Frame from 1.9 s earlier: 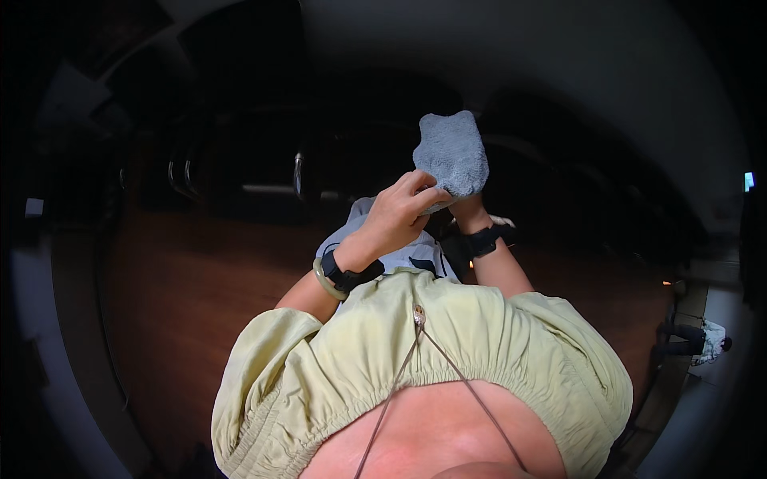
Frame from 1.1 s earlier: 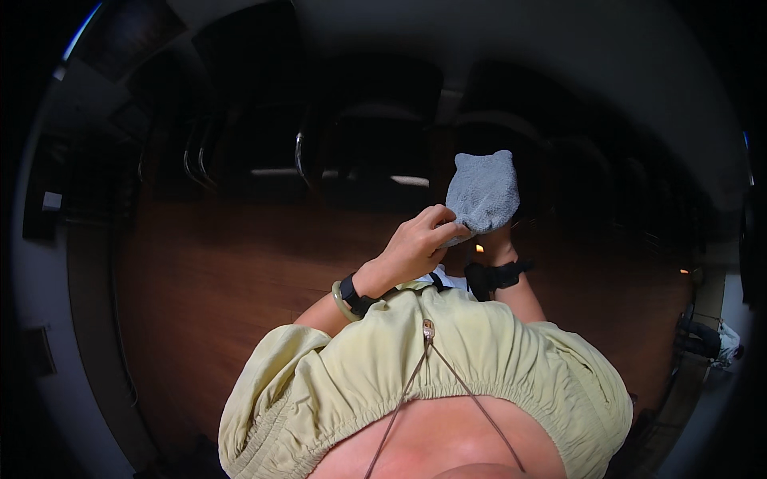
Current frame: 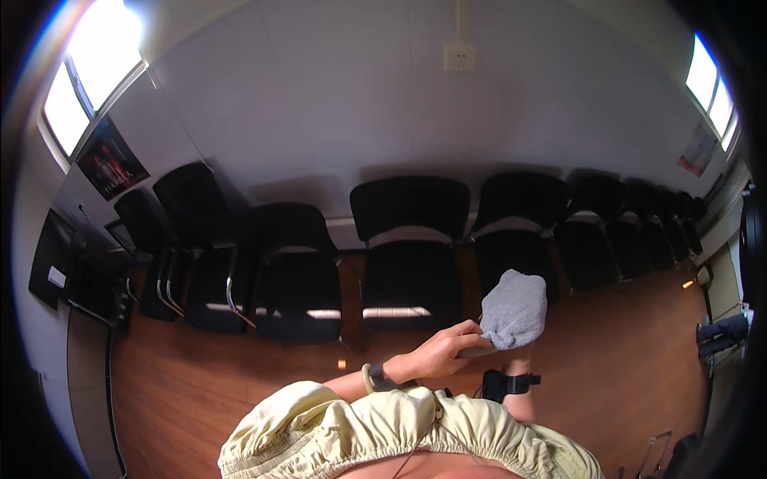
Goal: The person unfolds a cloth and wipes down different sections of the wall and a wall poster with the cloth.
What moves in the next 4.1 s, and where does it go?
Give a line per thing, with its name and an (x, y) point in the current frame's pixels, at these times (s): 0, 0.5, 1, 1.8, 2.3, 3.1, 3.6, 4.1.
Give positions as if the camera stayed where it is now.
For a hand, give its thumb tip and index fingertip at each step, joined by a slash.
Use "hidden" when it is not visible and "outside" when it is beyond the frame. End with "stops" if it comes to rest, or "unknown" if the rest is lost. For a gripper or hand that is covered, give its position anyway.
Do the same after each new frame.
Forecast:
grey cloth: (513, 310) (509, 321) (533, 259) (527, 54) (521, 71) (492, 37) (419, 58) (397, 141)
left hand: (470, 358)/(492, 344) (457, 352)/(477, 342) (489, 277)/(505, 263) (491, 36)/(501, 10) (514, 74)/(507, 47) (467, 25)/(482, 2) (408, 62)/(410, 41) (397, 152)/(390, 133)
right hand: (495, 327)/(507, 311) (503, 316)/(521, 300) (527, 263)/(541, 255) (551, 65)/(555, 60) (520, 74)/(534, 58) (483, 50)/(487, 34) (429, 68)/(429, 51) (402, 155)/(399, 132)

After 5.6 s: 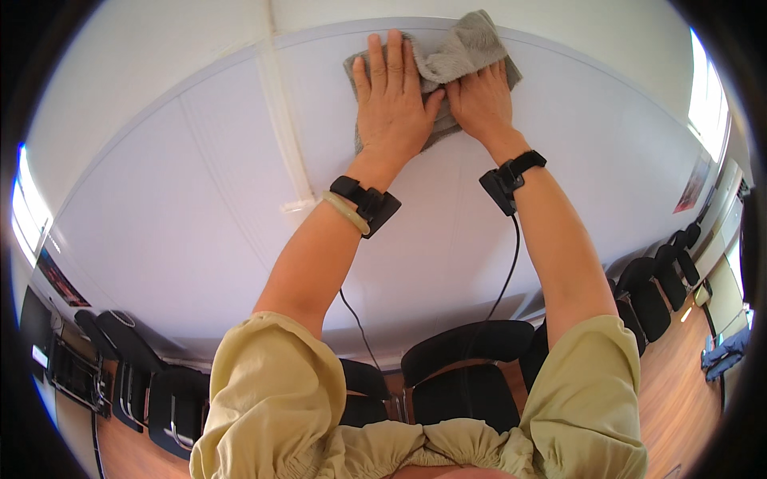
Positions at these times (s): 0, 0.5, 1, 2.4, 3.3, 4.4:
grey cloth: (437, 72) (523, 105) (543, 125) (503, 239) (314, 316) (339, 245)
left hand: (438, 89)/(403, 44) (524, 118)/(513, 69) (543, 141)/(541, 99) (479, 252)/(499, 235) (311, 328)/(325, 316) (320, 272)/(307, 241)
right hand: (446, 72)/(460, 41) (526, 109)/(544, 94) (543, 133)/(560, 125) (499, 240)/(523, 234) (333, 316)/(323, 310) (347, 255)/(351, 237)

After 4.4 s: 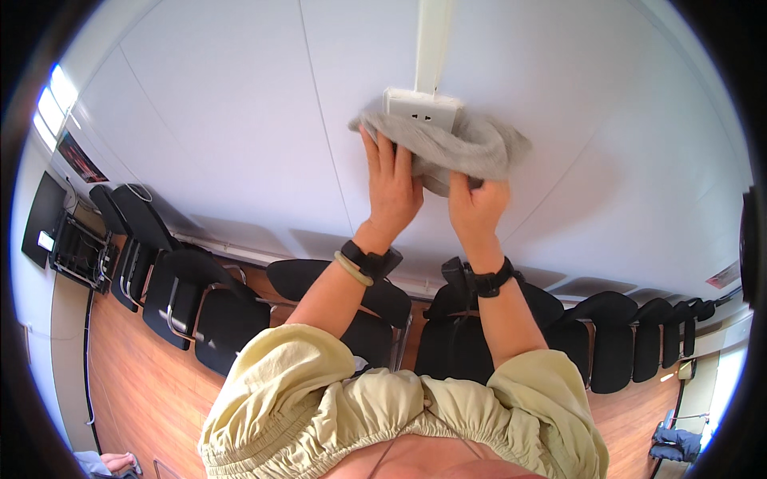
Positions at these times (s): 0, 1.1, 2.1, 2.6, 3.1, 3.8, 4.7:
grey cloth: (446, 147) (431, 179) (417, 200) (473, 282) (509, 370) (480, 466) (618, 431)
left hand: (407, 172)/(406, 130) (414, 199)/(398, 165) (392, 212)/(389, 188) (424, 306)/(430, 295) (464, 393)/(443, 378) (429, 472)/(420, 436) (573, 462)/(574, 456)
right hand: (455, 163)/(467, 144) (424, 198)/(432, 174) (420, 221)/(422, 208) (498, 288)/(501, 274) (533, 360)/(551, 340) (475, 463)/(502, 455) (608, 432)/(623, 422)

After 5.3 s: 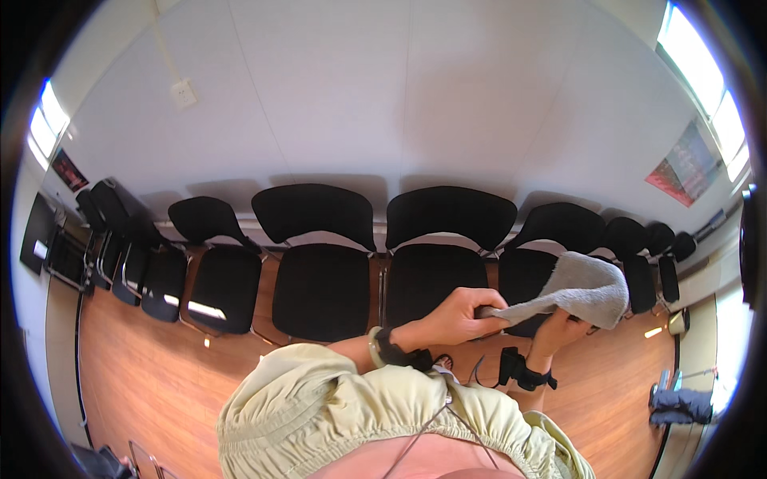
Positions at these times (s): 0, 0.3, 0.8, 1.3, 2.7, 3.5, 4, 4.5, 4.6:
grey cloth: (575, 291) (614, 284) (619, 249) (571, 67) (364, 8) (575, 53) (525, 25) (411, 18) (405, 42)
left hand: (503, 325)/(504, 316) (574, 306)/(572, 298) (591, 259)/(590, 248) (529, 74)/(518, 67) (382, 40)/(343, 30) (573, 61)/(573, 26) (527, 33)/outside (384, 27)/(349, 1) (380, 52)/(342, 34)
right hand: (567, 292)/(579, 288) (617, 281)/(629, 277) (625, 240)/(638, 240) (575, 43)/(598, 38) (347, 9)/outside (589, 32)/(614, 25) (544, 19)/(568, 15) (414, 12)/outside (409, 37)/(404, 13)

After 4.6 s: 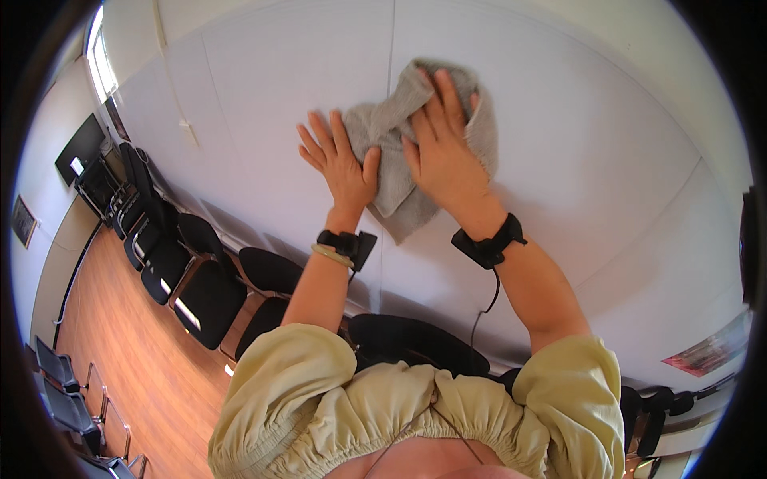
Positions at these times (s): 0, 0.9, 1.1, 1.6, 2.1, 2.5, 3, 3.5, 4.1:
grey cloth: (413, 141) (559, 246) (554, 241) (457, 201) (436, 214) (430, 216) (503, 275) (452, 280) (410, 298)
left hand: (383, 146)/(338, 112) (552, 221)/(570, 219) (541, 214)/(551, 219) (409, 174)/(389, 135) (350, 188)/(334, 183) (350, 175)/(374, 188) (460, 251)/(468, 253) (420, 255)/(423, 256) (387, 291)/(391, 286)
right hand: (413, 139)/(414, 99) (589, 254)/(619, 250) (588, 248)/(607, 245) (528, 199)/(499, 218) (491, 207)/(481, 209) (484, 208)/(474, 209) (564, 278)/(552, 282) (494, 289)/(482, 288) (427, 303)/(426, 294)

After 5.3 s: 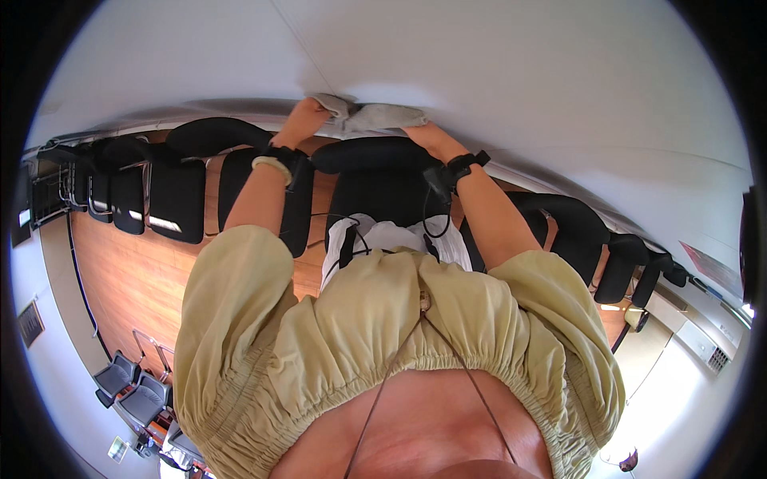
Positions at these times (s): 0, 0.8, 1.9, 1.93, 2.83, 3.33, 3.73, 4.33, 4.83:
grey cloth: (367, 115) (515, 137) outside outside hidden hidden hidden hidden hidden
left hand: (331, 111)/(335, 107) (481, 124)/(489, 121) outside outside unknown
right hand: (392, 118)/(390, 107) (547, 148)/(537, 142) outside outside unknown

